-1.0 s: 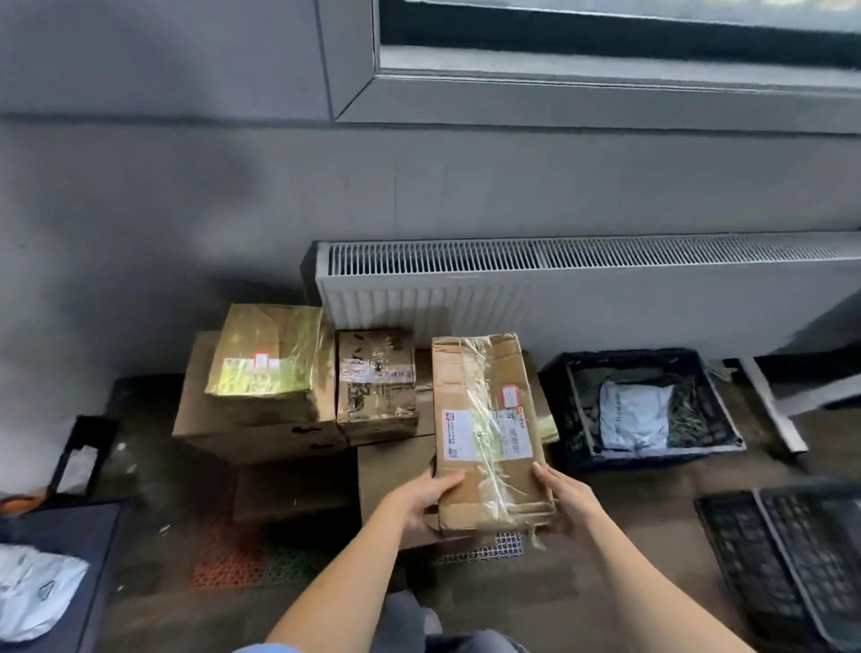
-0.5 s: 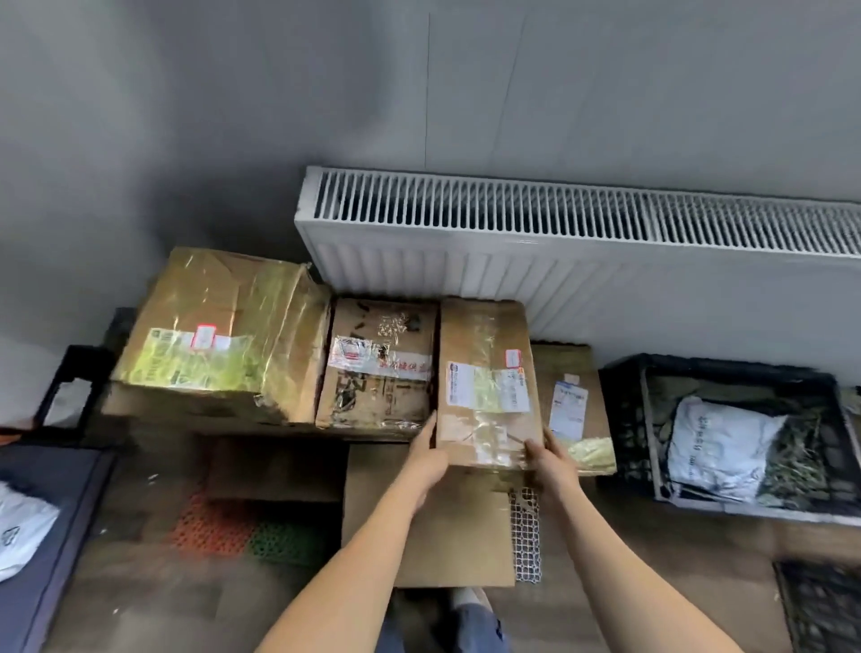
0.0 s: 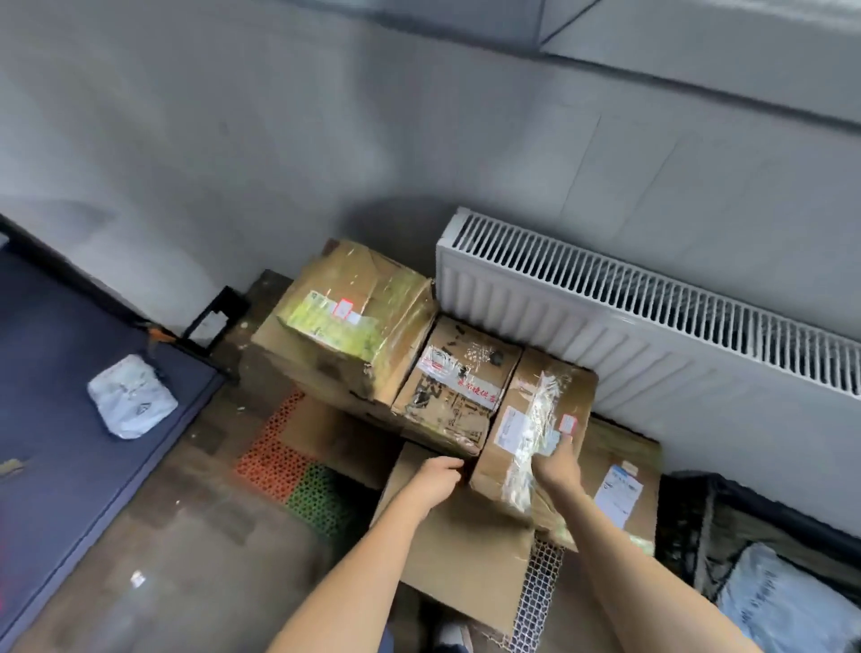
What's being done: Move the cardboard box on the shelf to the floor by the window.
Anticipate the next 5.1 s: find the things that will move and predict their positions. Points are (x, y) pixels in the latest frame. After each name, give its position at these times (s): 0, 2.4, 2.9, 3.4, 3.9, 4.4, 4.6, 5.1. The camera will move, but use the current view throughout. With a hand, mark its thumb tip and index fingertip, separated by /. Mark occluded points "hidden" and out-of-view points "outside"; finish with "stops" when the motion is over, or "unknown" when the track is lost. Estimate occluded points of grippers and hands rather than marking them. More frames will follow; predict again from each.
square cardboard box with crossed brown tape: hidden hidden hidden hidden hidden outside outside (388, 599)

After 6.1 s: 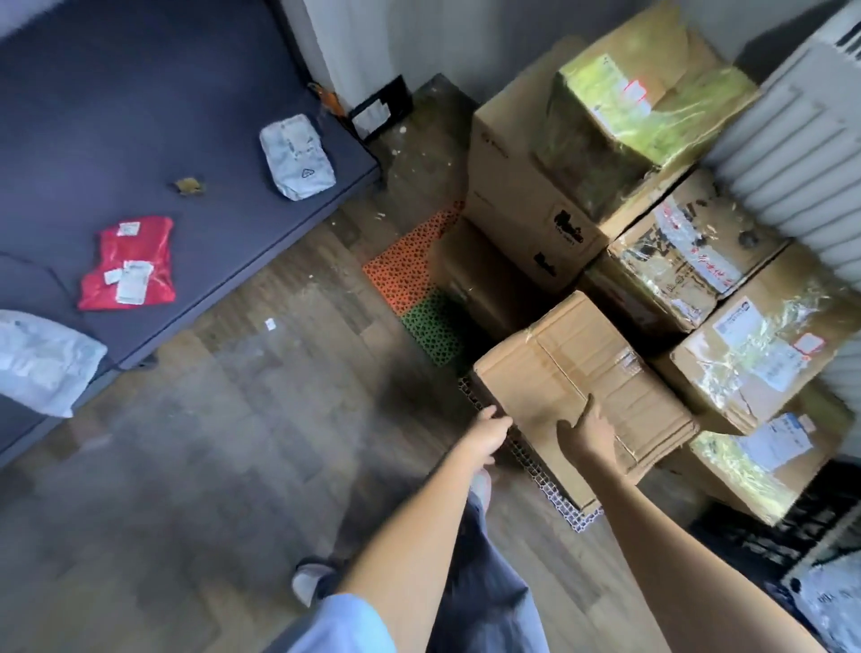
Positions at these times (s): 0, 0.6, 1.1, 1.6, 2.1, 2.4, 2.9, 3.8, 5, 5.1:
small crumpled yellow-taped cardboard box: hidden hidden hidden hidden hidden hidden outside (666, 379) (750, 198) (750, 198)
left hand: (509, 418)/(495, 408) outside unknown
right hand: (563, 424)/(595, 395) outside unknown

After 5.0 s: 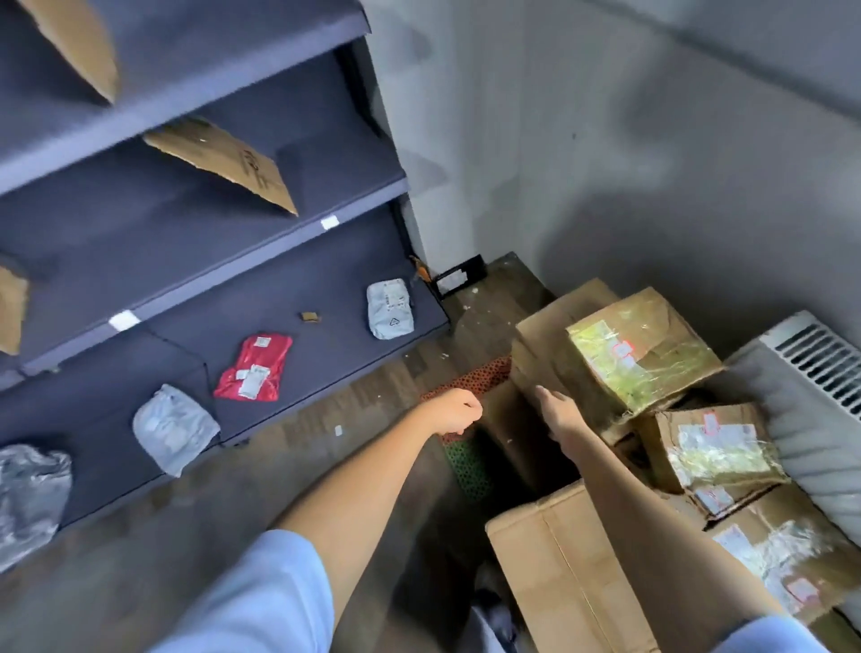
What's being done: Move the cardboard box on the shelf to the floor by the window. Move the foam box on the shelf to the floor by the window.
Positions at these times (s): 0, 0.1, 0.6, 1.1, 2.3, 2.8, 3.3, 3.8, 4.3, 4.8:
left hand: (476, 409)/(485, 417) (412, 405)/(418, 411) outside outside outside unknown
right hand: (534, 386)/(534, 397) (466, 366)/(471, 375) outside outside unknown

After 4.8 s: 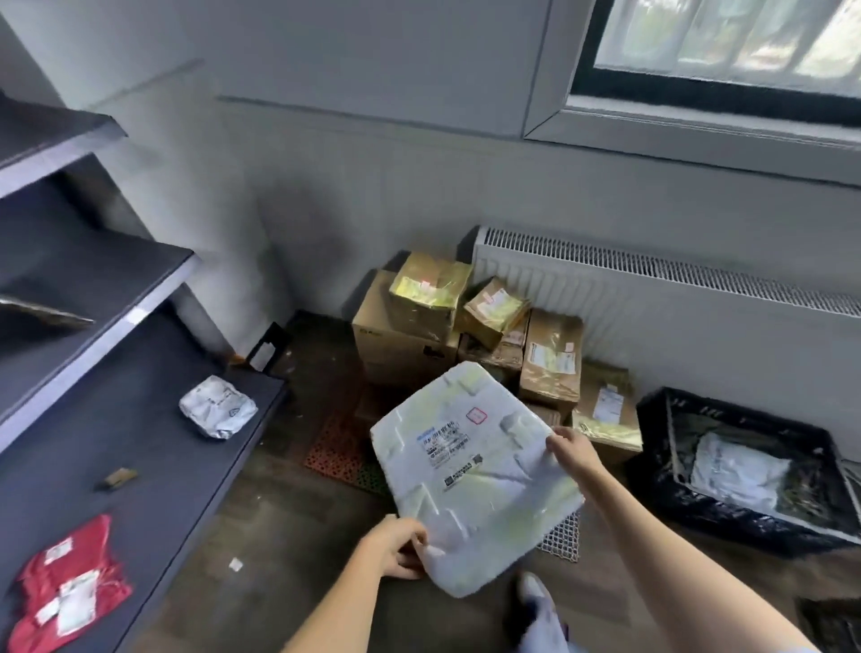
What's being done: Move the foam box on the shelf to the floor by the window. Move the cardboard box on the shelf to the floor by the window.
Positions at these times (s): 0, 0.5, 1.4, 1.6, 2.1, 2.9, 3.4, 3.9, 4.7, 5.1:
white foam box: (476, 474) (501, 419) (508, 427) stops
left hand: (421, 548)/(414, 532) (520, 481)/(489, 474) outside outside unknown
right hand: (544, 441)/(539, 442) (561, 381)/(558, 383) (355, 495)/(352, 496) outside unknown

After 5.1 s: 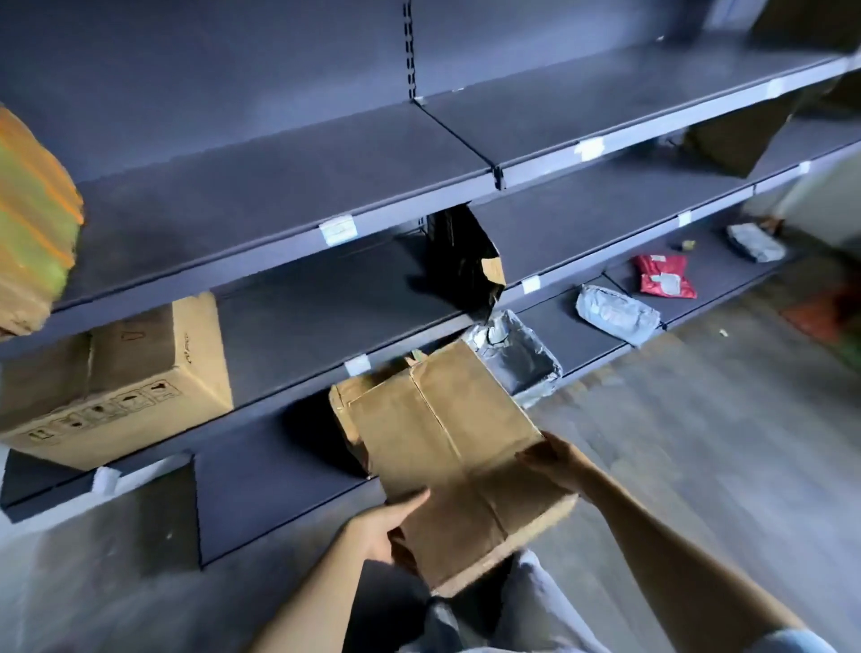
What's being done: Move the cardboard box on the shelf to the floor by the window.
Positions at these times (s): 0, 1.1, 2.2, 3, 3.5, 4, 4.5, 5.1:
plain cardboard box with handling symbols: (457, 460) outside outside outside outside outside outside hidden
left hand: (440, 493)/(437, 521) outside outside outside outside outside outside outside
right hand: (520, 459)/(526, 442) outside outside outside outside outside outside outside

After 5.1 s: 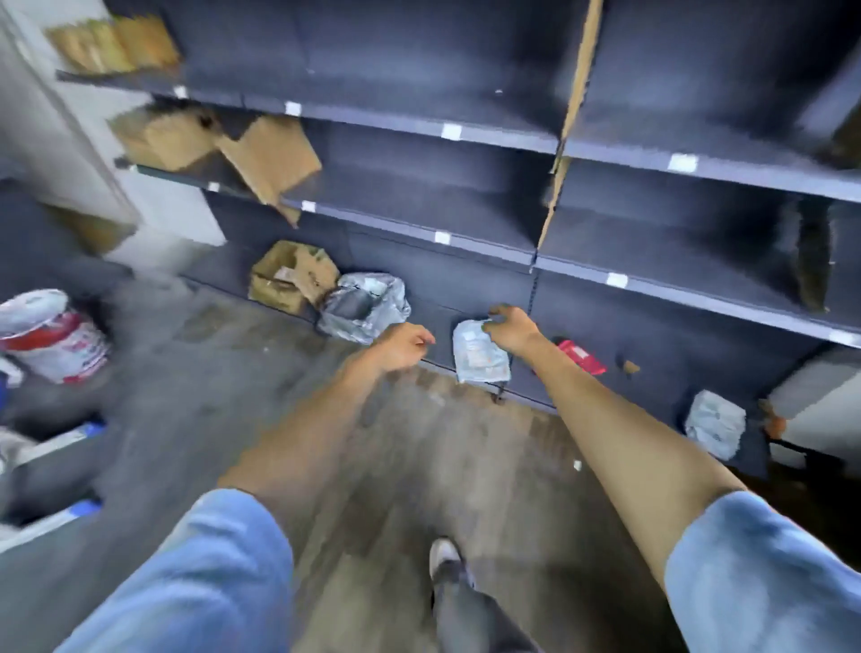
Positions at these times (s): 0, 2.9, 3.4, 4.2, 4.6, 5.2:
cardboard box with red handwriting: (164, 137) (37, 82) (27, 83) (15, 148) (119, 170) (309, 347)
left hand: (416, 348)/(429, 347) (93, 126)/(100, 146) (104, 153)/(115, 164) (125, 220)/(131, 237) (229, 235)/(252, 265) (409, 398)/(431, 419)
right hand: (488, 331)/(482, 334) (133, 141)/(135, 161) (122, 162)/(120, 164) (53, 237)/(65, 251) (149, 257)/(158, 270) (316, 468)/(326, 503)

